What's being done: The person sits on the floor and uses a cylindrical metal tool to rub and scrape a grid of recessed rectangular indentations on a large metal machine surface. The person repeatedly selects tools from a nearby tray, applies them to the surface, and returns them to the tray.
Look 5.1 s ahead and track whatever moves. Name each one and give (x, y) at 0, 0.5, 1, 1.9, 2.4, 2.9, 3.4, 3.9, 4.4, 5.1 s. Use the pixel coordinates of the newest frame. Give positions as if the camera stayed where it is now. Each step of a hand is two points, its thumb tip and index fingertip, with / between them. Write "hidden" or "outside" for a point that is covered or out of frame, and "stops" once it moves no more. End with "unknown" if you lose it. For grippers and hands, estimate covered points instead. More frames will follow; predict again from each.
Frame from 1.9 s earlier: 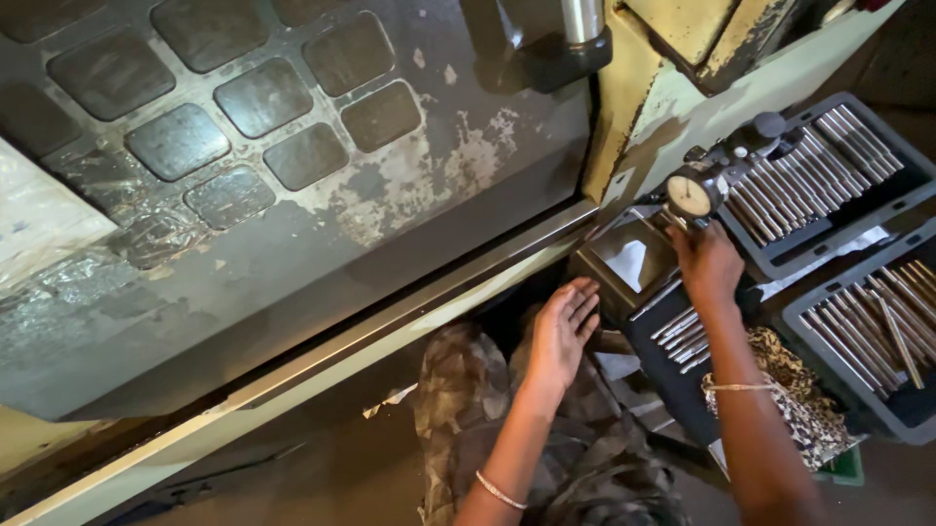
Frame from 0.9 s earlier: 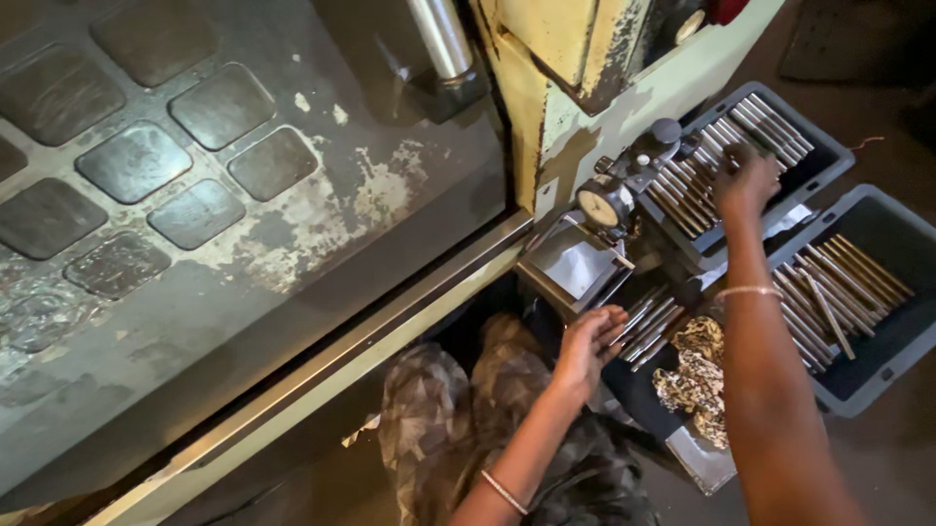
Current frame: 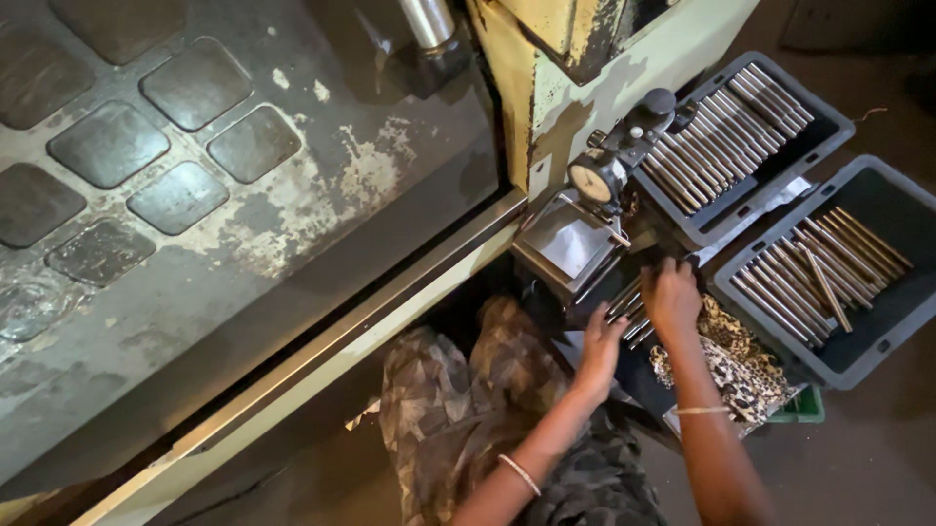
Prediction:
cylindrical steel rod: (629, 300) (642, 295) (581, 305) (230, 64) (238, 50) (241, 63) (246, 64) (244, 67) (236, 73) (239, 78)
left hand: (622, 319)/(606, 303) (602, 312)/(604, 307) (519, 305)/(515, 291) (126, 40)/(16, 6) (190, 65)/(80, 11) (194, 71)/(89, 20) (187, 79)/(93, 28) stops
right hand: (642, 265)/(664, 261) (653, 276)/(665, 263) (554, 307)/(544, 301) (193, 49)/(150, 5) (210, 39)/outside (212, 52)/(162, 5) (218, 52)/(168, 8) (214, 54)/(163, 12) (207, 56)/(149, 13) (213, 59)/(152, 19)

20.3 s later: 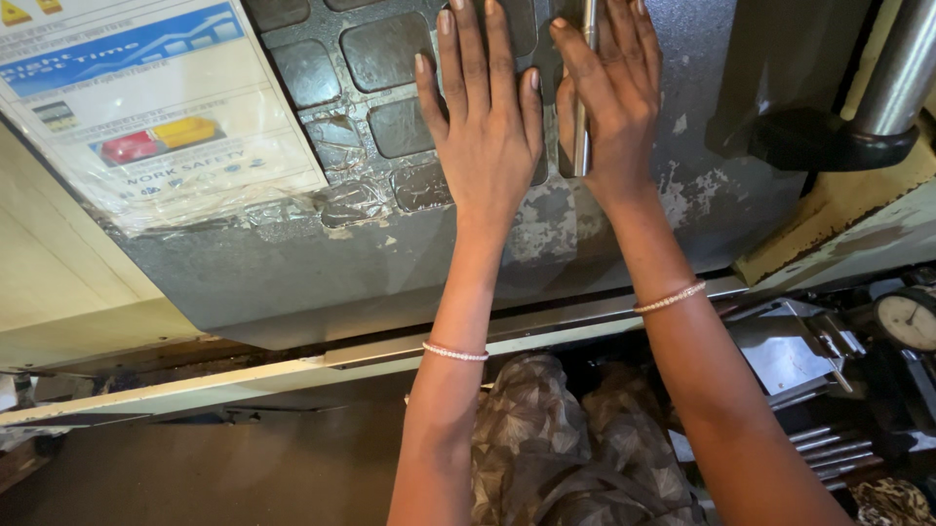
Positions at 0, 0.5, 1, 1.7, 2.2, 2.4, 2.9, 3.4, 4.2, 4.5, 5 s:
right hand: (571, 66)/(557, 23) (569, 68)/(556, 26) (573, 70)/(560, 27) (572, 67)/(559, 26) (573, 69)/(557, 27) (566, 77)/(550, 40) (576, 72)/(561, 43) (573, 71)/(554, 29) (569, 73)/(557, 27) (565, 72)/(556, 23) (567, 79)/(562, 31)

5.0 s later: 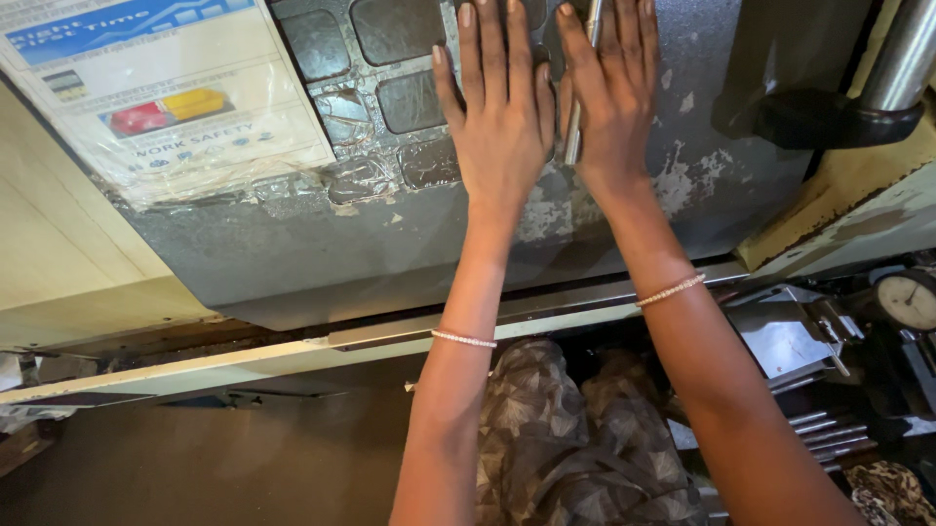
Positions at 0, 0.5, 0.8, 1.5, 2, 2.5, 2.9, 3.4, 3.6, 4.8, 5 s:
right hand: (570, 58)/(566, 8) (572, 64)/(567, 13) (568, 63)/(565, 15) (567, 69)/(565, 17) (565, 69)/(565, 20) (558, 72)/(556, 25) (563, 74)/(560, 34) (569, 78)/(564, 36) stops

